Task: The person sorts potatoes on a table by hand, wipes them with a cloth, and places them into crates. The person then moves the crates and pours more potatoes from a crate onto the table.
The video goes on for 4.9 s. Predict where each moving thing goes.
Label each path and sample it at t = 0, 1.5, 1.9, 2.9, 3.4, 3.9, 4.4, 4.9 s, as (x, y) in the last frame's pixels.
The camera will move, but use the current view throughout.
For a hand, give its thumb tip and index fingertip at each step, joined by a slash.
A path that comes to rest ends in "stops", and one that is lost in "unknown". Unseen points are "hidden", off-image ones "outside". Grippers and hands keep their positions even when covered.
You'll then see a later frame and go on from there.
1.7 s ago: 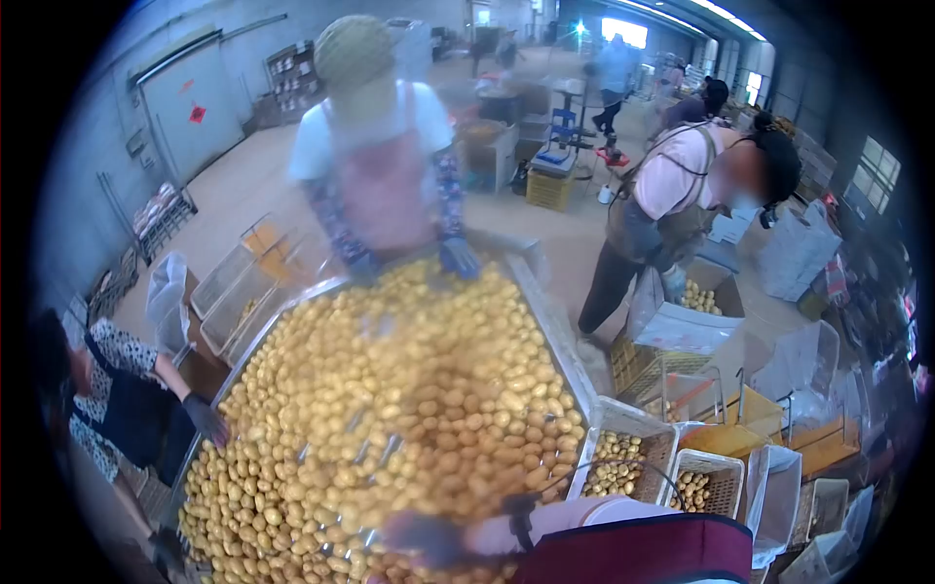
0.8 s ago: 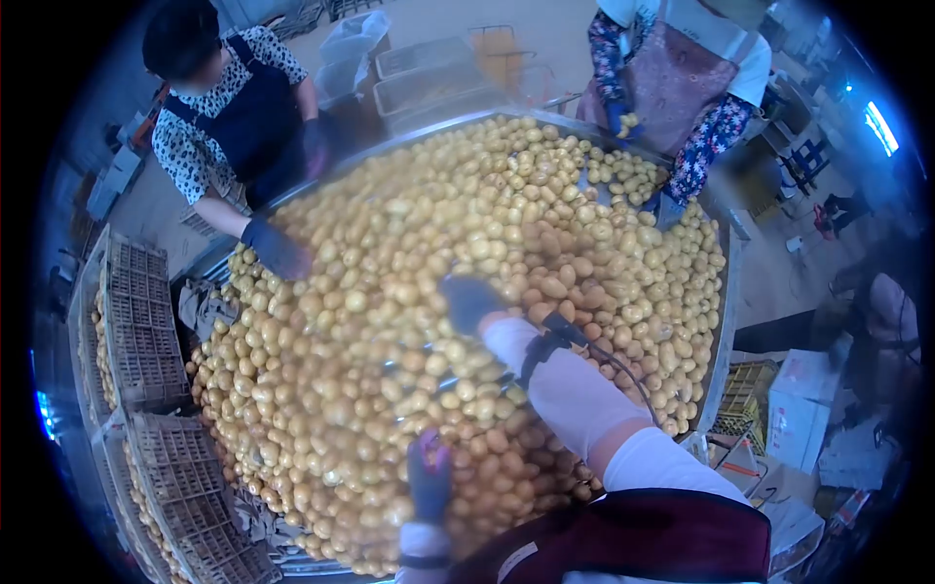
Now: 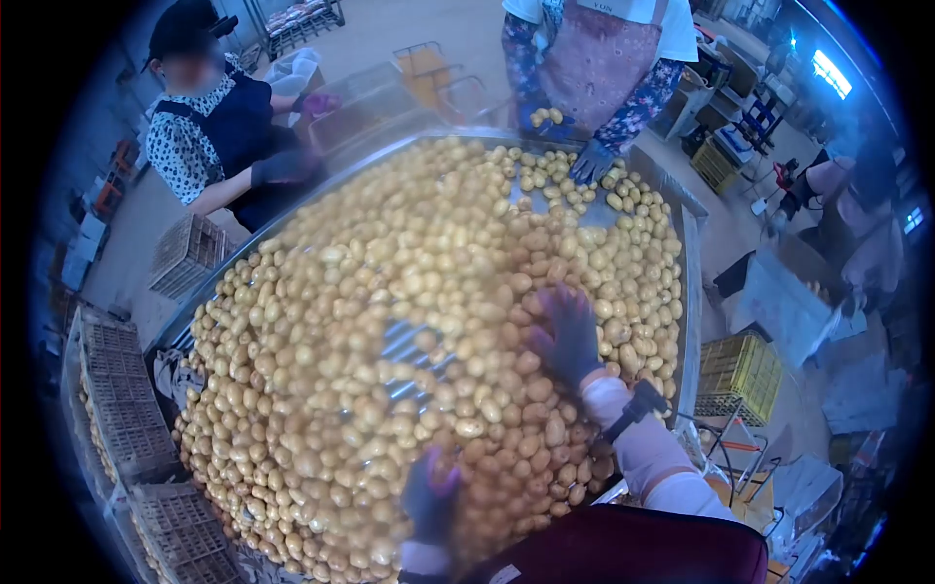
handful of small yellow potatoes: (443, 467) (449, 454) (443, 473) (439, 465) (459, 486) (551, 534) (701, 556) hidden
left hand: (458, 470)/(434, 450) (465, 451)/(442, 433) (455, 467)/(441, 448) (449, 461)/(444, 444) (443, 481)/(446, 456) (546, 529)/(519, 503) (514, 509)/(495, 482) (531, 518)/(520, 489)
right hand: (538, 323)/(547, 287) (464, 349)/(451, 333) (446, 417)/(435, 385) (496, 356)/(479, 324) (511, 428)/(504, 394) (599, 531)/(554, 510) (725, 548)/(716, 544) (654, 503)/(673, 491)

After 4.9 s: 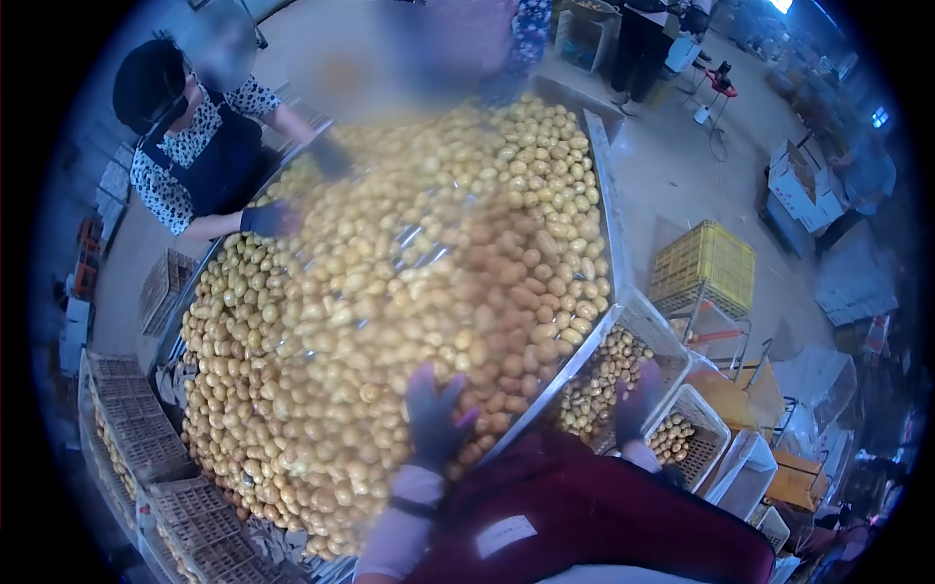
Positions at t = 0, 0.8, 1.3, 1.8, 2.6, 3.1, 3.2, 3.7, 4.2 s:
left hand: (478, 409)/(459, 379) (476, 398)/(452, 367) (476, 400)/(451, 367) (475, 400)/(451, 367) (469, 391)/(453, 358) (387, 351)/(369, 325) stops
right hand: (619, 386)/(636, 370) (446, 212)/(448, 201) (447, 249)/(450, 233) (432, 247)/(425, 228) (684, 404)/(700, 405) (457, 283)/(455, 254) (460, 242)/(456, 209) (431, 293)/(429, 277) (412, 256)/(414, 256)

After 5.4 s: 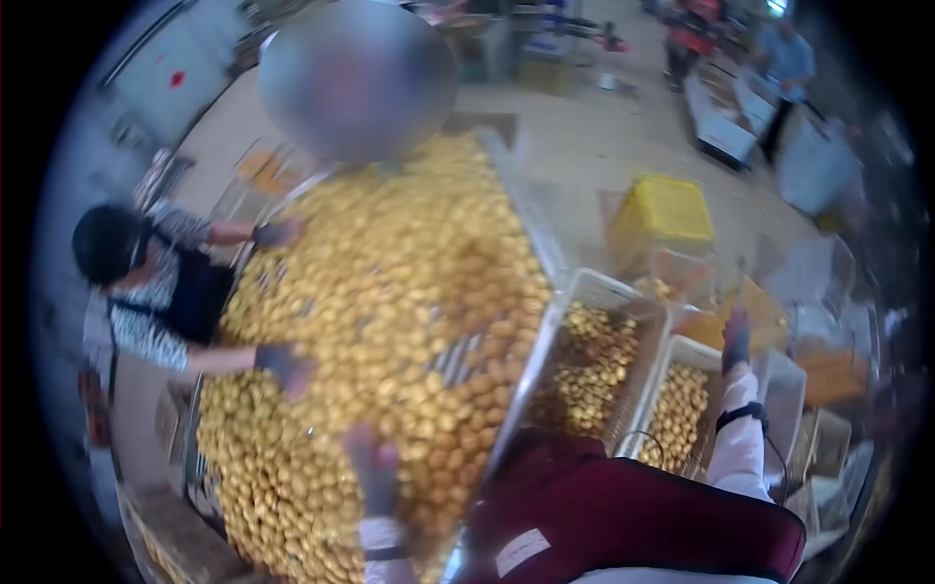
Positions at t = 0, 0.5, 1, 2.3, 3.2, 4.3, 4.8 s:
left hand: (391, 451)/(368, 428) (443, 443)/(414, 422) (445, 427)/(411, 406) (405, 417)/(410, 403) (374, 399)/(389, 396) (391, 403)/(394, 393) (378, 392)/(385, 381)
right hand: (726, 316)/(729, 308) (422, 304)/(421, 263) (381, 258)/(372, 231) (373, 290)/(359, 282) (414, 241)/(417, 240) (370, 281)/(379, 280) (376, 247)/(377, 244)

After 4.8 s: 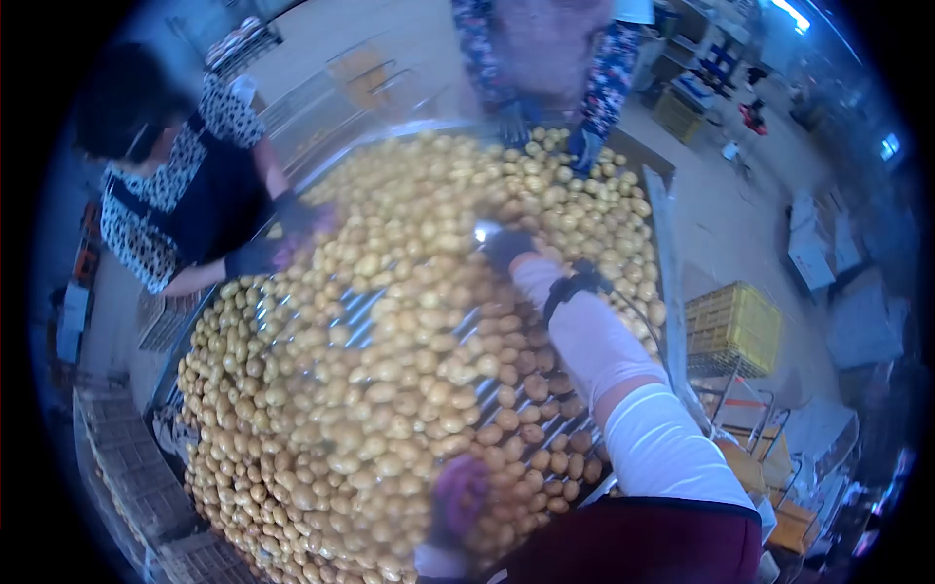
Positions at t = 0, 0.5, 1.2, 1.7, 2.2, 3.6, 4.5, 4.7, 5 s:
handful of small yellow potatoes: (467, 488) (474, 498) (462, 521) (462, 508) hidden (489, 492) (742, 416) hidden hidden
left hand: (466, 477)/(472, 458) (465, 472)/(476, 465) (470, 510)/(465, 495) (468, 500)/(465, 487) (471, 502)/(466, 493) (445, 493)/(458, 461) (424, 537)/(388, 514) (469, 528)/(440, 505) (464, 526)/(439, 501)
right hand: (487, 248)/(486, 243) (692, 449)/(697, 440) (600, 427)/(613, 398) (540, 300)/(541, 275) (499, 294)/(496, 287) (511, 486)/(496, 463) (761, 393)/(765, 393) (615, 415)/(624, 394) (544, 352)/(540, 324)

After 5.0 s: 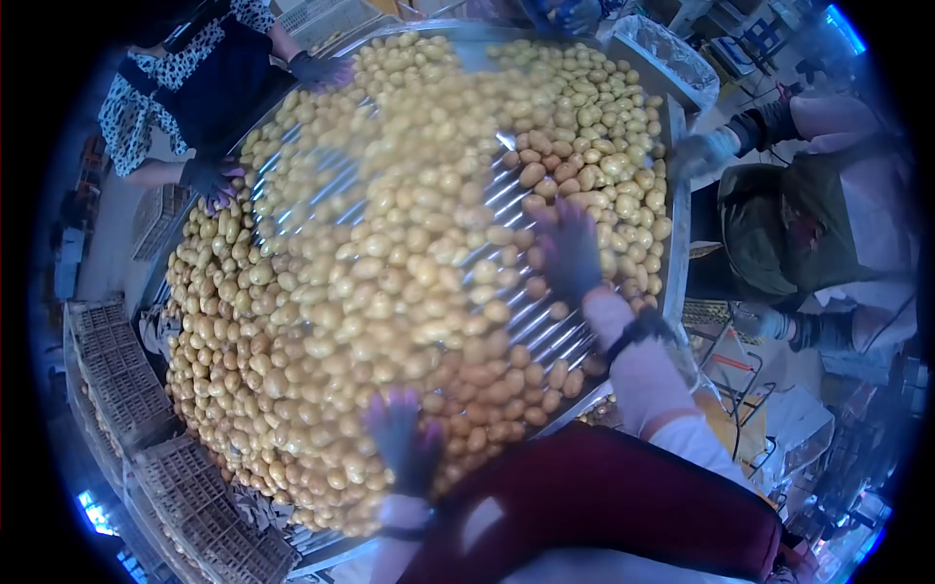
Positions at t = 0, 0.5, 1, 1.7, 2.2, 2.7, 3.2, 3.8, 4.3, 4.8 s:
handful of small yellow potatoes: hidden hidden hidden (411, 454) (383, 452) (383, 455) (383, 454) (588, 448) hidden hidden
left hand: (434, 424)/(411, 392) (437, 421)/(411, 389) (436, 424)/(410, 391) (397, 452)/(409, 414) (360, 437)/(375, 427) (359, 432)/(370, 425) (358, 436)/(368, 421) (572, 474)/(576, 446) (392, 470)/(356, 446) (417, 470)/(397, 441)
right hand: (541, 245)/(541, 215) (454, 244)/(441, 216) (438, 277)/(434, 258) (420, 467)/(401, 445) (535, 301)/(532, 274) (474, 367)/(475, 357) (539, 387)/(529, 369) (608, 430)/(598, 436) (735, 388)/(725, 378) (538, 347)/(542, 315)

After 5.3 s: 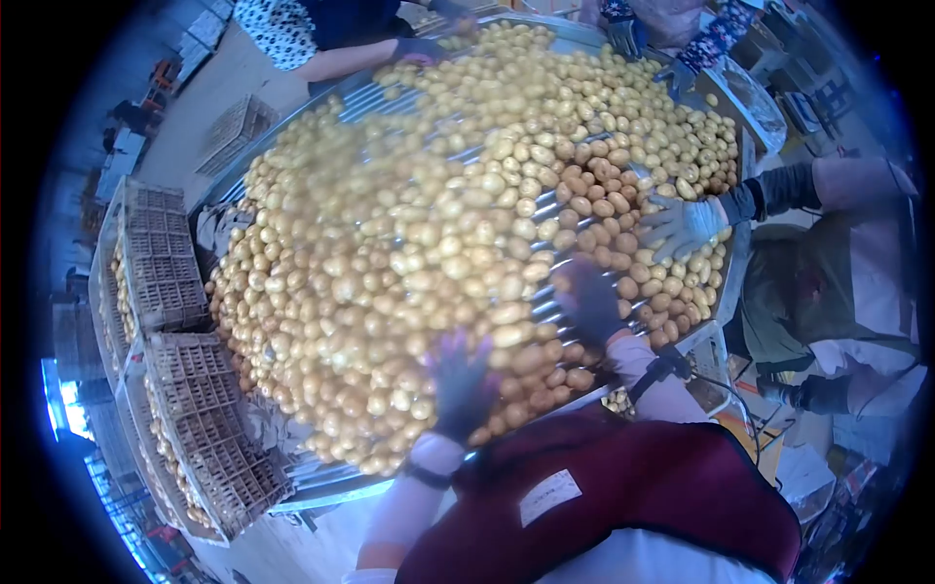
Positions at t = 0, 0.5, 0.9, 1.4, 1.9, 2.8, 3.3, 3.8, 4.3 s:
handful of small yellow potatoes: hidden hidden hidden hidden (424, 380) (625, 396) hidden hidden hidden
left hand: (499, 379)/(491, 339) (534, 308)/(535, 288) (428, 363)/(415, 342) (463, 379)/(444, 364) (434, 388)/(421, 361) (503, 399)/(490, 348) (483, 446)/(479, 412) (514, 398)/(510, 372) (453, 310)/(444, 291)
right hand: (557, 295)/(559, 274) (597, 328)/(600, 311) (579, 240)/(583, 232) (466, 320)/(449, 304) (509, 322)/(509, 314) (648, 372)/(617, 369) (696, 428)/(705, 421) (568, 375)/(560, 362) (586, 346)/(588, 341)

